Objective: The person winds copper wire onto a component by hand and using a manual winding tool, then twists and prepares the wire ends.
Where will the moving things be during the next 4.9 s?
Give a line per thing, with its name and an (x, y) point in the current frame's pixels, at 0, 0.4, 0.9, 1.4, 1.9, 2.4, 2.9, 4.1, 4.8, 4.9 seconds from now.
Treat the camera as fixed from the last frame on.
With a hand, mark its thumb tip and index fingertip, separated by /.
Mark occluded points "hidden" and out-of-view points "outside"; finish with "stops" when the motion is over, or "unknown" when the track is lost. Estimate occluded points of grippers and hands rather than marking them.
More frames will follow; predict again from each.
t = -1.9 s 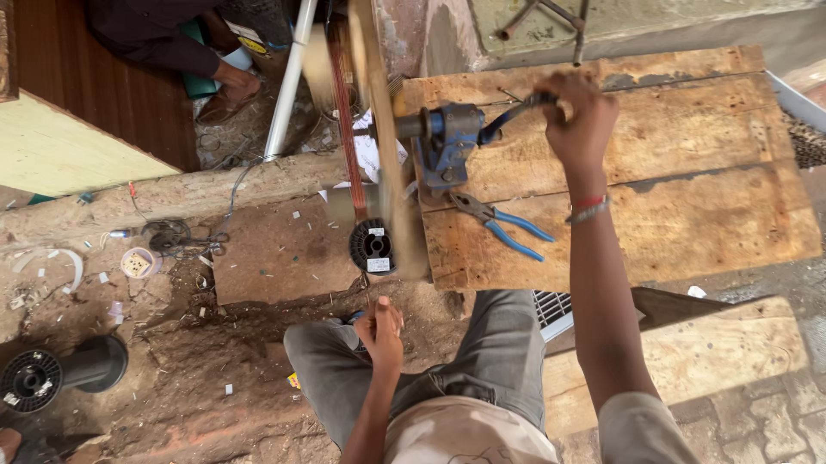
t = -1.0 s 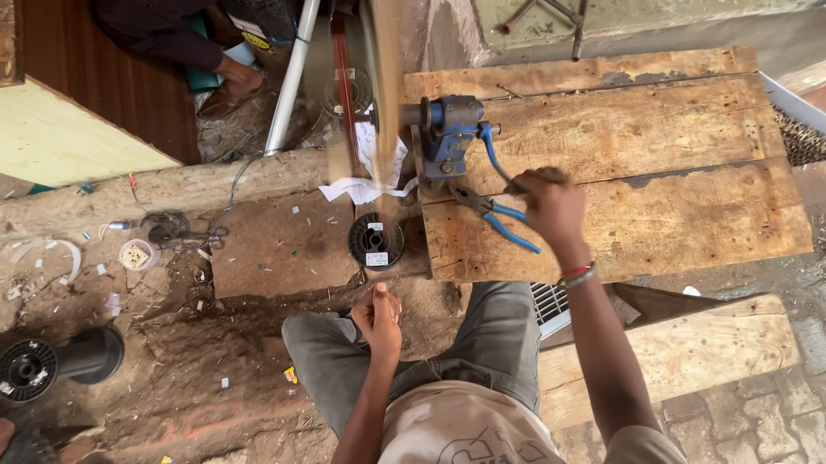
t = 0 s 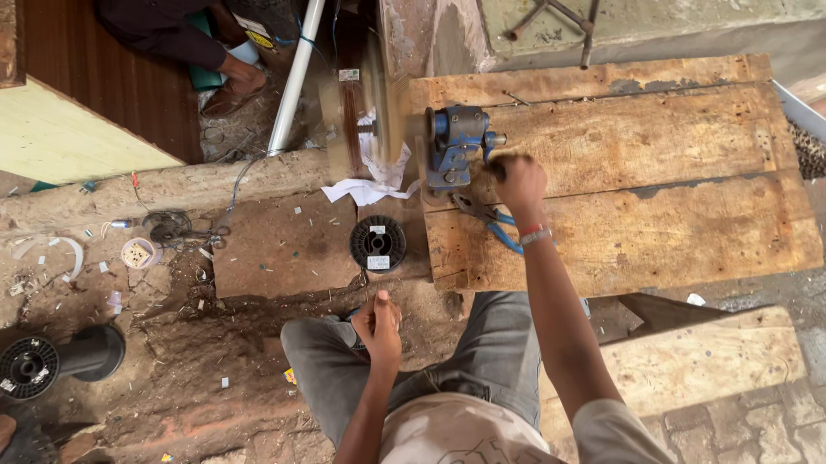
blue crank with black handle: (493, 164) (523, 166) (495, 87) (497, 184) (521, 99) (498, 142) (525, 161) (524, 163) (497, 134) (492, 163)
right hand: (498, 165)/(493, 164) (545, 164)/(540, 165) (509, 78)/(505, 68) (513, 198)/(506, 192) (550, 91)/(541, 74) (496, 141)/(491, 137) (543, 160)/(541, 160) (545, 165)/(541, 163) (501, 140)/(491, 126) (498, 165)/(493, 162)

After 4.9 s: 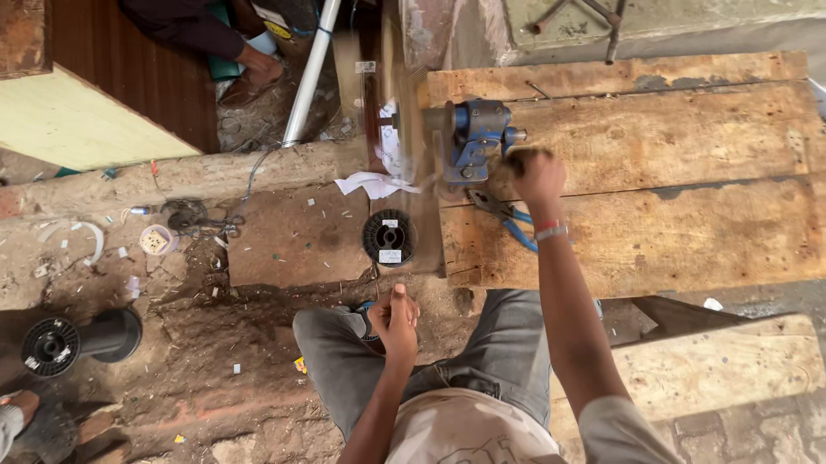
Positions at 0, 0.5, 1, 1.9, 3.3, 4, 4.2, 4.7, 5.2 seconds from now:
blue crank with black handle: (511, 159) (557, 136) (519, 103) (535, 82) (518, 92) (516, 169) (529, 173) stops
wooden coil winding frame with pegs: (408, 124) (413, 120) (412, 119) (412, 118) (415, 119) (413, 106) (417, 114) (412, 122) (407, 130)
left hand: (398, 288)/(403, 319) (403, 294)/(409, 325) (404, 289)/(409, 318) (398, 291)/(404, 320) (391, 269)/(396, 301) (388, 221)/(404, 240) (362, 146)/(341, 102) (400, 123)/(397, 107) (364, 104)/(366, 93)
right hand: (518, 161)/(512, 158) (582, 127)/(576, 126) (520, 93)/(519, 89) (567, 70)/(563, 52) (526, 77)/(521, 75) (520, 169)/(518, 157) (492, 101)/(488, 82) (412, 47)/(388, 31) (378, 100)/(387, 98)

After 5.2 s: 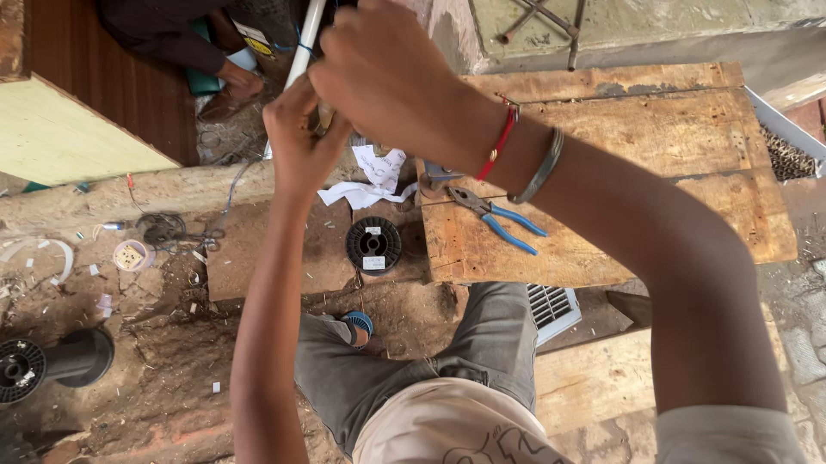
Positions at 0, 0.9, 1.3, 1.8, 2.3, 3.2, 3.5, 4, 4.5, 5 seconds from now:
wooden coil winding frame with pegs: (387, 117) (381, 133) (388, 129) (398, 122) (395, 120) (395, 120) (395, 120) (396, 109) (392, 85) (389, 83)
left hand: (346, 98)/(348, 87) (339, 110)/(344, 93) (334, 117)/(340, 97) (361, 120)/(364, 121) (259, 171)/(295, 154) (360, 144)/(371, 153) (317, 132)/(317, 136) (320, 23)/(343, 70) (377, 31)/(367, 51) (373, 16)/(345, 41)
right hand: (359, 90)/(367, 88) (349, 83)/(348, 82) (369, 111)/(367, 113) (490, 259)/(509, 253) (459, 263)/(444, 258) (417, 167)/(405, 161) (439, 184)/(439, 187) (356, 198)/(375, 134) (369, 170)/(344, 172) (367, 170)/(342, 165)

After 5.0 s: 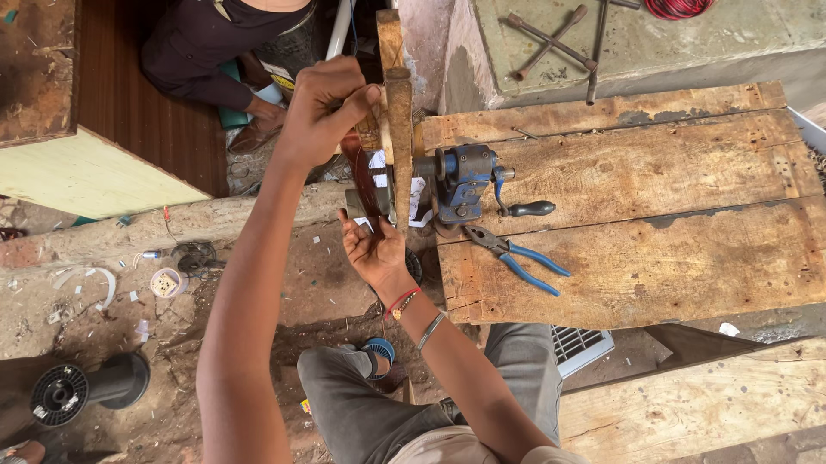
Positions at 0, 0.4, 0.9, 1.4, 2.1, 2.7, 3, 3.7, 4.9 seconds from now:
wooden coil winding frame with pegs: (399, 139) (400, 139) (402, 156) stops
copper wire coil: (360, 174) (343, 171) (292, 248) (417, 347) (365, 320) (428, 344) (433, 333) (427, 358) (419, 330)
left hand: (378, 88)/(352, 109) (351, 72)/(334, 106) (236, 197)/(258, 237) (402, 315)/(403, 316) (409, 329)/(408, 319) (416, 320)/(419, 323) (420, 333)/(427, 321) (402, 326)/(412, 311) (388, 326)/(381, 321)
right hand: (381, 215)/(357, 211) (361, 219)/(354, 215) (391, 248)/(390, 243) (425, 316)/(430, 316) (443, 322)/(430, 313) (421, 307)/(427, 310) (438, 313)/(439, 309) (438, 317)/(424, 321) (436, 344)/(442, 344)

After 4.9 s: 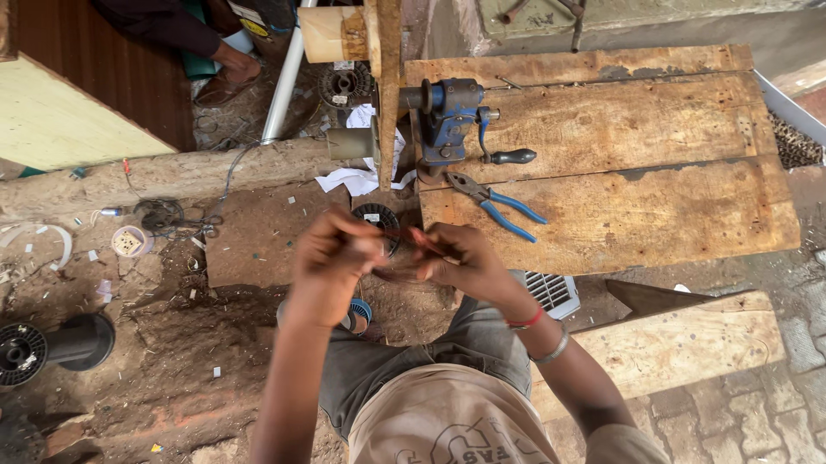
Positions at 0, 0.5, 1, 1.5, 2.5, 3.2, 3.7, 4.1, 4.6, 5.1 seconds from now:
blue crank with black handle: (493, 155) (493, 155) (487, 133) (490, 135) (491, 138) (512, 118) (494, 73) (490, 108) (505, 156) (504, 57)
wooden coil winding frame with pegs: (387, 85) (387, 85) (384, 86) (389, 115) (397, 95) (386, 93) stops
copper wire coil: (403, 254) (635, 182) (622, 172) stops
left hand: (373, 244)/(366, 236) (367, 197)/(353, 161) (348, 73)/(338, 42) (356, 202)/(372, 212) (367, 268)/(385, 280) (375, 269)/(392, 288) (379, 266)/(396, 287) stops
right hand: (420, 264)/(425, 266) (642, 230)/(639, 227) (488, 140)/(488, 134) (487, 128)/(481, 146) (481, 135)/(484, 143) (513, 83)/(515, 91) (506, 34)/(515, 25) (490, 116)/(491, 92) (522, 174)/(515, 169) (529, 47)/(526, 26)

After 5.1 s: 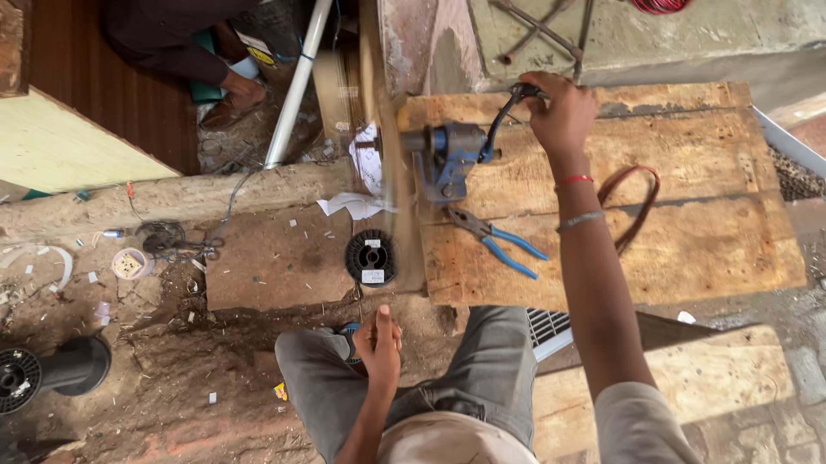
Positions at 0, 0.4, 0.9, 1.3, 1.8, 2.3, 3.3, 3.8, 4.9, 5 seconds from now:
blue crank with black handle: (506, 107) (495, 153) (515, 190) (506, 104) (488, 182) (527, 154) (512, 199) (500, 103) (513, 111) (502, 103)
wooden coil winding frame with pegs: (387, 144) (389, 143) (390, 146) (394, 139) (390, 141) (394, 143) (390, 145) (380, 142) (385, 122) (386, 139)
left hand: (384, 309)/(395, 334) (379, 312)/(393, 335) (375, 316)/(388, 343) stops
right hand: (530, 95)/(528, 77) (493, 152)/(487, 144) (542, 193)/(531, 198) (526, 97)/(522, 78) (495, 189)/(491, 184) (552, 144)/(549, 139) (531, 216)/(525, 212) (517, 91)/(515, 76) (537, 96)/(532, 83) (517, 86)/(514, 76)

